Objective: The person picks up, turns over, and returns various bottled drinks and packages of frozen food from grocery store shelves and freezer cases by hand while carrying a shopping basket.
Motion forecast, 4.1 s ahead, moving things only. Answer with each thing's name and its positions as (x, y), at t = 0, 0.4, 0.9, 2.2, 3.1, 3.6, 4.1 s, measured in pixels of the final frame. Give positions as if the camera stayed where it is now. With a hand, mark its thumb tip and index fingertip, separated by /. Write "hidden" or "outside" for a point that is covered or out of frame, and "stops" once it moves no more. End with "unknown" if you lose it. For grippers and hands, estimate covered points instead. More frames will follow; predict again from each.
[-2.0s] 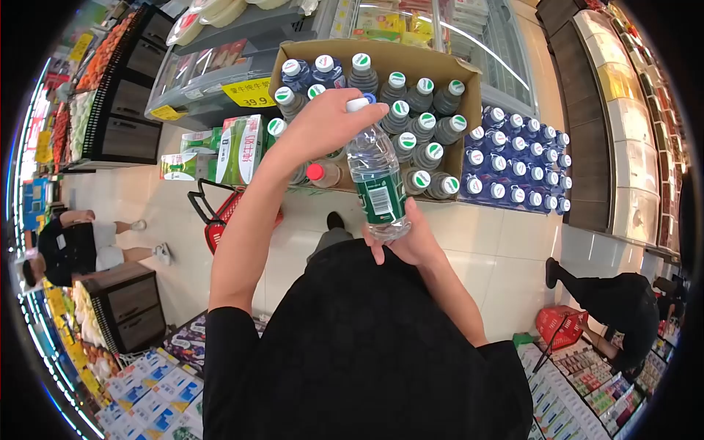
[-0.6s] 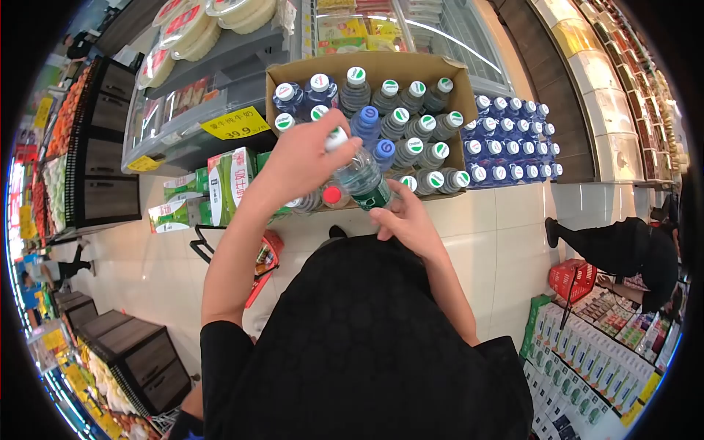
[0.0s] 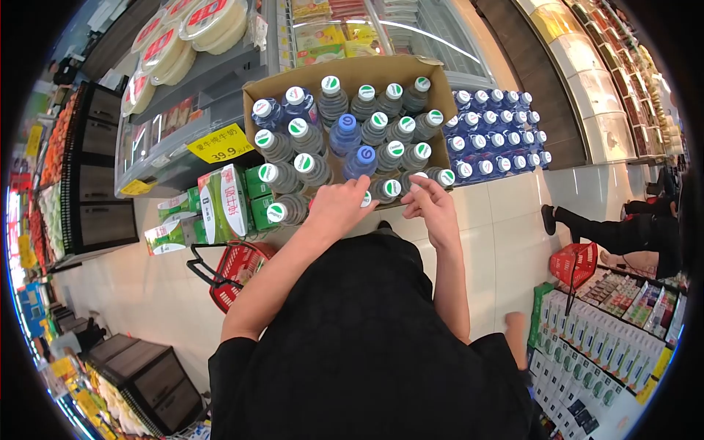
blue-tinted water bottle with white cap: (461, 172) (461, 172) (461, 172) (464, 248) (452, 250) (512, 240) (502, 230)
left hand: (373, 204)/(358, 187) (371, 208)/(354, 192) (369, 186)/(360, 189) (435, 273)/(426, 229) (429, 265)/(448, 278) (521, 271)/(507, 255) (500, 265)/(484, 234)
right hand: (417, 188)/(411, 180) (417, 185)/(411, 178) (477, 180)/(484, 174) (495, 262)/(506, 248) (462, 261)/(466, 239) (536, 245)/(533, 226) (530, 234)/(527, 207)

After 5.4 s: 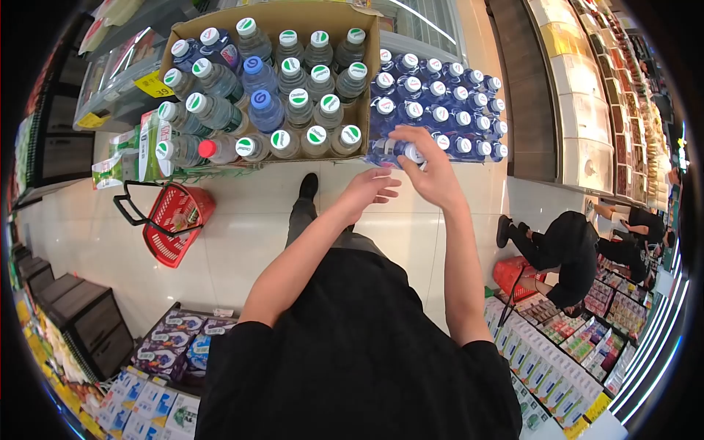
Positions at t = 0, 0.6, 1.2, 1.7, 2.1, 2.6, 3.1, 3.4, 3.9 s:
red shopping basket with black handle: (176, 222) (176, 222) (176, 222) (176, 222) (176, 222) (176, 222) (174, 225) (172, 225) (186, 235)
left hand: (388, 177)/(391, 176) (390, 156)/(394, 155) (382, 171)/(388, 167) (310, 199)/(311, 193) (233, 304)/(235, 302) (208, 252)/(206, 250) (130, 210)/(128, 217) (132, 194)/(137, 200) (155, 269)/(160, 275)
right hand: (405, 158)/(396, 140) (411, 132)/(396, 118) (390, 189)/(376, 179) (419, 182)/(415, 167) (412, 252)/(409, 244) (412, 251)/(410, 240) (351, 302)/(350, 300) (348, 321)/(349, 318) (341, 314)/(339, 310)

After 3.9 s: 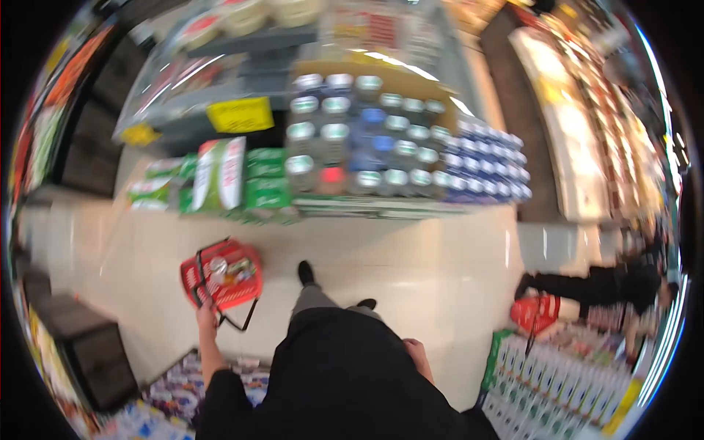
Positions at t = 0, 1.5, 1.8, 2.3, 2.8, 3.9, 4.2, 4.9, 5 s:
red shopping basket with black handle: (222, 277) (328, 277) (347, 283) (417, 284) (438, 269) (490, 232) (502, 212) (499, 208) (496, 212)
left hand: (209, 299)/(214, 306) (419, 267)/(418, 274) (428, 296)/(427, 303) (510, 281)/(509, 289) (522, 236)/(525, 243) (538, 186)/(541, 190) (532, 156)/(537, 158) (518, 143)/(522, 145) (521, 149)/(524, 151)
right hand: (406, 343)/(402, 341) (492, 343)/(488, 343) (518, 309)/(514, 310) (549, 278)/(545, 278) (559, 236)/(558, 241) (553, 160)/(552, 162) (545, 157)/(544, 158) (521, 104)/(520, 106) (516, 97)/(514, 100)

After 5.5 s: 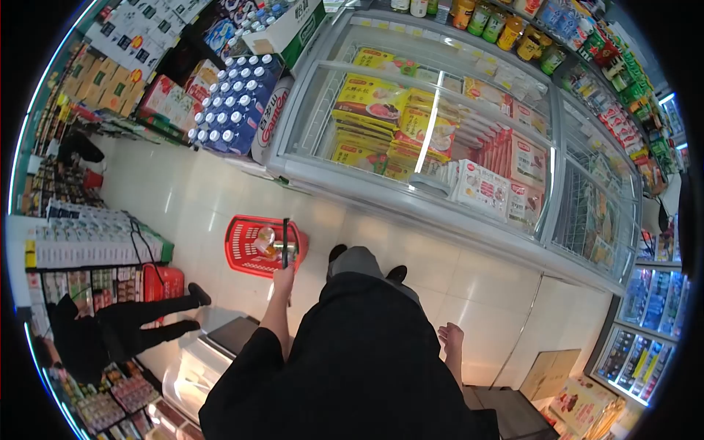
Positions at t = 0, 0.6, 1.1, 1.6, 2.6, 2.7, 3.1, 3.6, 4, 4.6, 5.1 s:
red shopping basket with black handle: (265, 246) (305, 255) stops
sliding glass freezer lid: (424, 148) (424, 148) (424, 148) (436, 154) (471, 101) (476, 94) (456, 80) stops
white pack of frozen dumplings: (482, 189) (482, 189) (482, 189) (482, 189) (482, 189) (484, 189) (473, 195) (474, 178) (438, 165) (371, 166) (421, 138)
left hand: (291, 267)/(291, 274) (279, 180)/(282, 186) (355, 186)/(357, 191) (424, 191)/(430, 193) (451, 95)/(453, 95) (457, 93)/(456, 92) (467, 180)/(459, 186) (466, 156)/(456, 160) (414, 136)/(421, 145) (399, 152)/(445, 179) (409, 163)/(430, 166)
right hand: (448, 324)/(445, 323) (442, 310)/(441, 315) (457, 243)/(458, 239) (452, 197)/(454, 194) (492, 200)/(494, 200) (499, 204)/(501, 204) (505, 200)/(506, 208) (504, 181)/(507, 191) (482, 187)/(490, 168) (390, 248)/(386, 203) (422, 207)/(447, 158)

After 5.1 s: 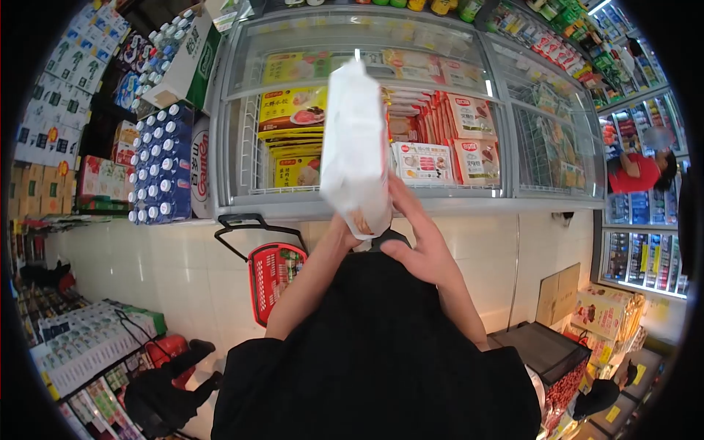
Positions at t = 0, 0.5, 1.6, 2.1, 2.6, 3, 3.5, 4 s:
white pack of frozen dumplings: (356, 148) (389, 173) (426, 166) stops
yellow and red wonton bag: (361, 120) (361, 120) (361, 120) (361, 120) (356, 119) (358, 115) (416, 161) (294, 199)
left hand: (352, 181)/(375, 176) (348, 170)/(345, 166) (337, 175)/(333, 182) (336, 178)/(336, 181) (334, 176)/(335, 178) (334, 176)/(336, 179) (331, 162)/(341, 162) (308, 169)/(339, 161)
right hand: (381, 247)/(392, 183) (469, 199)/(455, 174) (449, 158)/(447, 163) (390, 120)/(390, 123) (371, 114)/(375, 116) (370, 119)/(372, 116) (453, 173)/(450, 162) (367, 279)/(339, 231)

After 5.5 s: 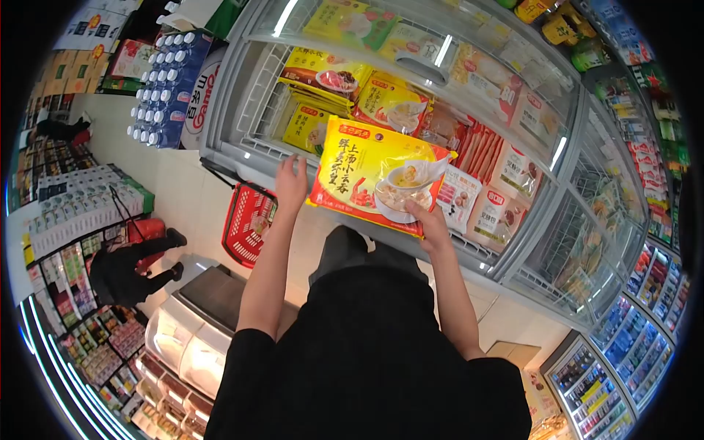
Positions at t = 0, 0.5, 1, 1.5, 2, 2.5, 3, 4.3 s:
yellow and red wonton bag: (380, 176) (403, 108) (403, 103) (399, 95) stops
yellow and brown dumpling bag: (326, 73) (326, 73) (326, 73) (317, 70) (310, 72) (354, 142) (341, 276) (214, 285)
left hand: (303, 159)/(295, 154) (284, 154)/(280, 153) (284, 155)/(284, 158) (283, 155)/(283, 159) (284, 156)/(284, 158) (285, 156)/(286, 159) (300, 185)/(327, 200) (242, 206)/(278, 215)
right hand: (408, 204)/(407, 189) (415, 117)/(418, 116) (413, 114)/(421, 113) (348, 72)/(349, 82) (340, 75)/(338, 77) (388, 171)/(390, 166) (383, 351)/(407, 317) (220, 372)/(217, 334)

